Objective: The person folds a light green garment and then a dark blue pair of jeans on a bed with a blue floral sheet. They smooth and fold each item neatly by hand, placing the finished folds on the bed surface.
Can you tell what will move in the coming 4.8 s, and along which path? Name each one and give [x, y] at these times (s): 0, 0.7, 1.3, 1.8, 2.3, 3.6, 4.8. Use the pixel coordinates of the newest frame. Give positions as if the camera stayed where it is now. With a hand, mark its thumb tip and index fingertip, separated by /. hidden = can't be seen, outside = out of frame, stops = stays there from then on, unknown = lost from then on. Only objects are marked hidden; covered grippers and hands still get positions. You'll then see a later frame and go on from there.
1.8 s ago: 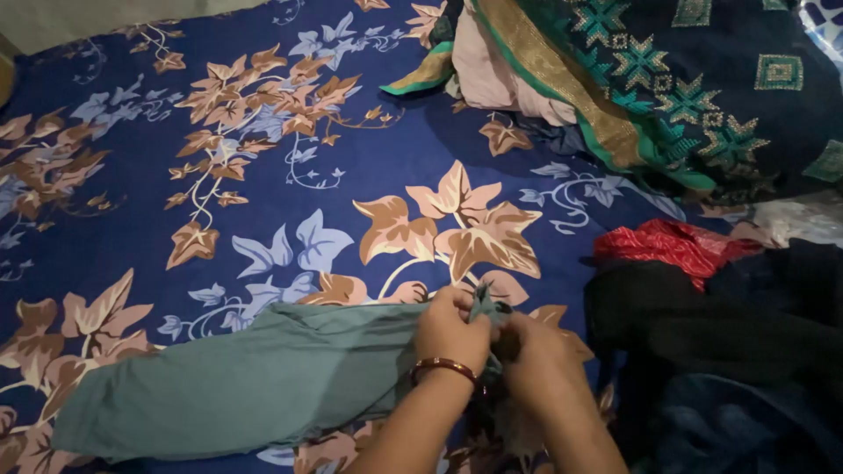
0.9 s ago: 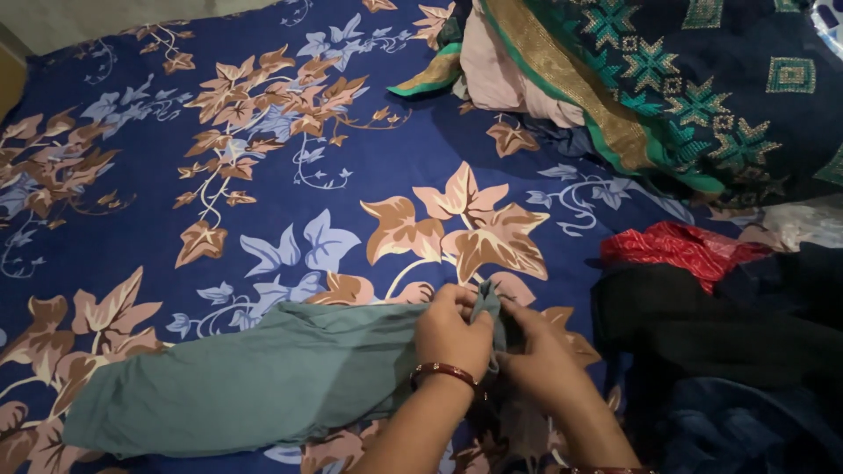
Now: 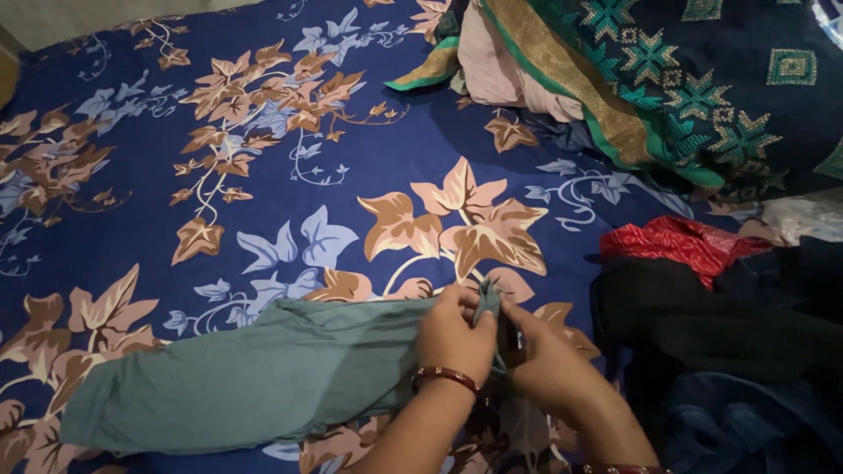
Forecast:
light green garment: [277, 373] [277, 372] [278, 373] [279, 369] [275, 370] [270, 378] [357, 369]
left hand: [489, 313]/[477, 304] [504, 342]/[481, 317] [501, 347]/[492, 312] [506, 354]/[493, 310] [545, 389]/[505, 313] [366, 464]/[348, 381] [398, 441]/[405, 393]
right hand: [510, 373]/[497, 300] [504, 371]/[498, 299] [489, 372]/[492, 301] [505, 370]/[503, 301] [478, 326]/[468, 309] [457, 364]/[463, 327] [545, 344]/[538, 328]

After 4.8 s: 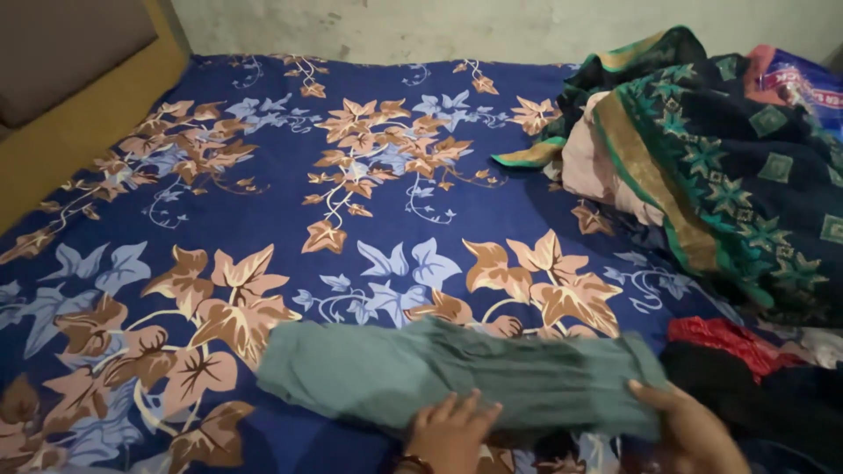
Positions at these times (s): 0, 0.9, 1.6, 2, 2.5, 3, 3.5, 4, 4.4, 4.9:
light green garment: [454, 375] [391, 367] [363, 362] [364, 363] [360, 371] [365, 372] [357, 372] [372, 374] stops
left hand: [477, 447]/[490, 407] [374, 344]/[381, 337] [293, 329]/[290, 320] [303, 334]/[285, 323] [284, 345]/[263, 311] [369, 403]/[380, 347] [366, 403]/[378, 348] [386, 411]/[375, 343] [371, 420]/[377, 353] [359, 372]/[367, 336]
right hand: [633, 385]/[620, 374] [335, 388]/[386, 303] [411, 421]/[443, 370] [436, 424]/[432, 370] [426, 415]/[407, 386] [415, 427]/[407, 394] [343, 380]/[367, 334] [422, 370]/[464, 334] [377, 382]/[398, 331] [377, 392]/[400, 346]

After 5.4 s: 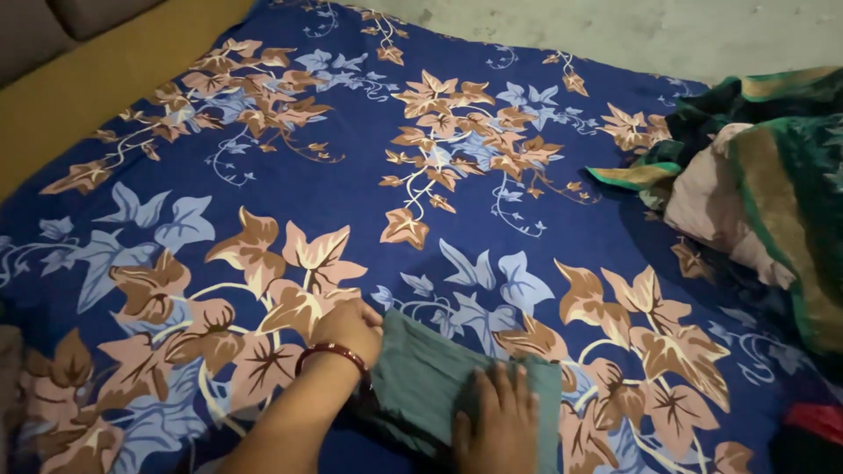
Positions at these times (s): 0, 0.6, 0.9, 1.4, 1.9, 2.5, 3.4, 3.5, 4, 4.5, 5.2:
left hand: [377, 328]/[376, 324] [392, 324]/[385, 326] [381, 324]/[376, 312] [385, 325]/[382, 310] [378, 319]/[386, 316] [396, 333]/[398, 328] [386, 313]/[388, 312] [380, 315]/[382, 312] [376, 315]/[380, 314] [398, 402]/[419, 361] [384, 395]/[416, 352]
right hand: [462, 415]/[480, 362] [378, 404]/[385, 407] [367, 420]/[377, 415] [369, 417]/[377, 416] [357, 389]/[394, 385] [418, 386]/[418, 389] [387, 391]/[385, 397] [360, 413]/[378, 403] [348, 443]/[381, 384] [420, 388]/[428, 359] [468, 408]/[515, 363]

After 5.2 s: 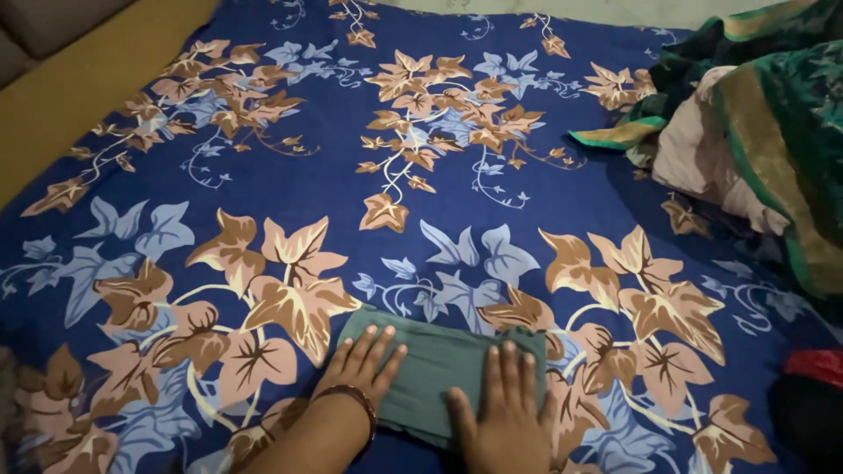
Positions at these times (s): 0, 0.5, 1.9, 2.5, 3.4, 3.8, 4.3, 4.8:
light green garment: [441, 382] [438, 385] [469, 378] [458, 436] [442, 436] [445, 439] stops
left hand: [371, 386]/[401, 340] [375, 408]/[399, 342] [369, 381]/[375, 332] [391, 392]/[381, 380] [369, 423]/[346, 379] [387, 421]/[354, 364] [386, 452]/[402, 401] [372, 452]/[381, 391]
right hand: [454, 392]/[499, 343] [395, 372]/[434, 321] [570, 404]/[573, 372] [552, 409]/[577, 399] outside/[502, 400] stops

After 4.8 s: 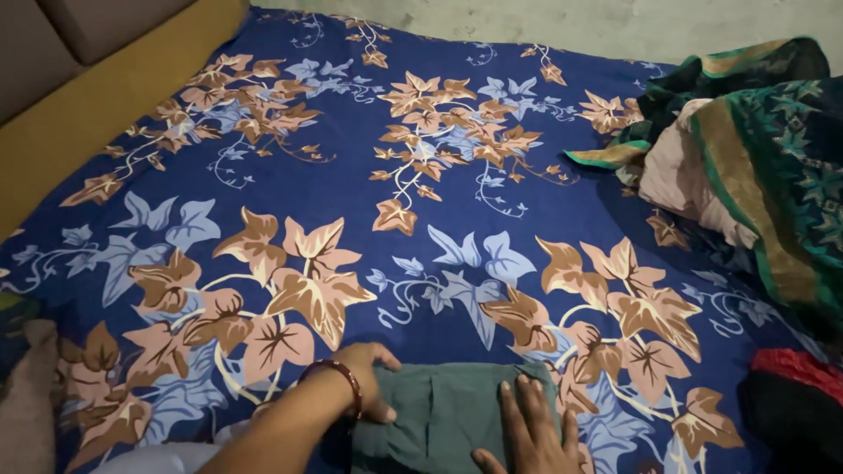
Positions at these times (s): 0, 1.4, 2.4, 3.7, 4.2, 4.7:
light green garment: [453, 419] [464, 413] [465, 414] [356, 331] outside outside
left hand: [390, 421]/[396, 371] [405, 425]/[432, 365] [409, 419]/[436, 360] [306, 294]/[291, 288] outside outside
right hand: [478, 456]/[506, 379] [479, 412]/[536, 366] [497, 435]/[541, 386] unknown

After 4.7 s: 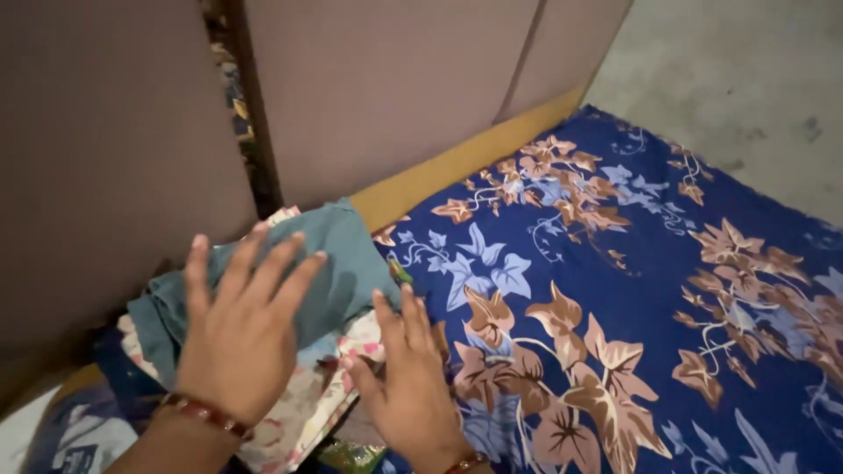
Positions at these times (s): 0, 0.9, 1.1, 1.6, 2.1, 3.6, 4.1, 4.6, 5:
light green garment: [270, 290] [259, 317] [285, 323] hidden hidden hidden hidden hidden hidden
left hand: [285, 319]/[308, 256] [338, 344]/[321, 275] [466, 366]/[458, 305] outside outside outside outside outside outside
right hand: [350, 371]/[379, 302] [417, 360]/[458, 299] [553, 368]/[600, 320] outside outside unknown

